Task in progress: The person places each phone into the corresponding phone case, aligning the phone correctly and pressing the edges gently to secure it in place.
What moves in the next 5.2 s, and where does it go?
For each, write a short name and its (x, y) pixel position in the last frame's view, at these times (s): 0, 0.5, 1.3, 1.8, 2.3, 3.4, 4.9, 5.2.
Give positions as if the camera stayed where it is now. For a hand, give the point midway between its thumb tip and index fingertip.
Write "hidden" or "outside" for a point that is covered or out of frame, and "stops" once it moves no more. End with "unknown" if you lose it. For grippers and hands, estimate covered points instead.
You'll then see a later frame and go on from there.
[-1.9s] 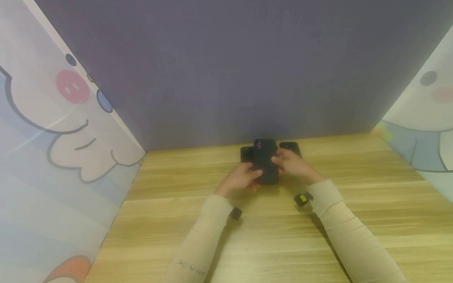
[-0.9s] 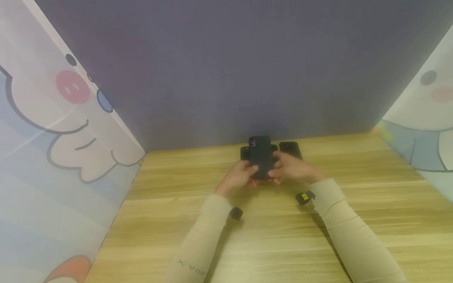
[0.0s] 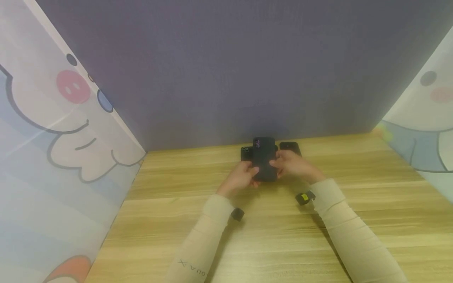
smartphone in a black case: (265, 159) (265, 159) (266, 157) (268, 161) (272, 166) (272, 171) (269, 176) (268, 176)
left hand: (261, 171) (259, 169) (262, 169) (260, 169) (267, 181) (266, 181) (260, 167) (259, 168)
right hand: (273, 161) (273, 164) (276, 157) (277, 153) (280, 148) (277, 152) (274, 155) (274, 156)

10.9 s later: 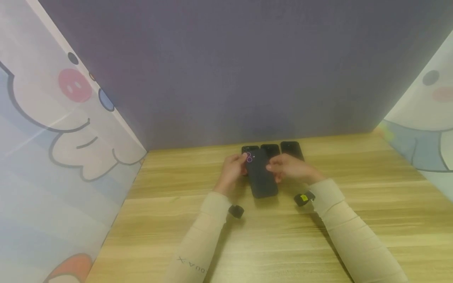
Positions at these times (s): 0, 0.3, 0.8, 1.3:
smartphone in a black case: (261, 173) (262, 172) (264, 164) (263, 165)
left hand: (248, 158) (250, 158) (256, 165) (256, 167)
right hand: (269, 173) (270, 171) (274, 165) (273, 166)

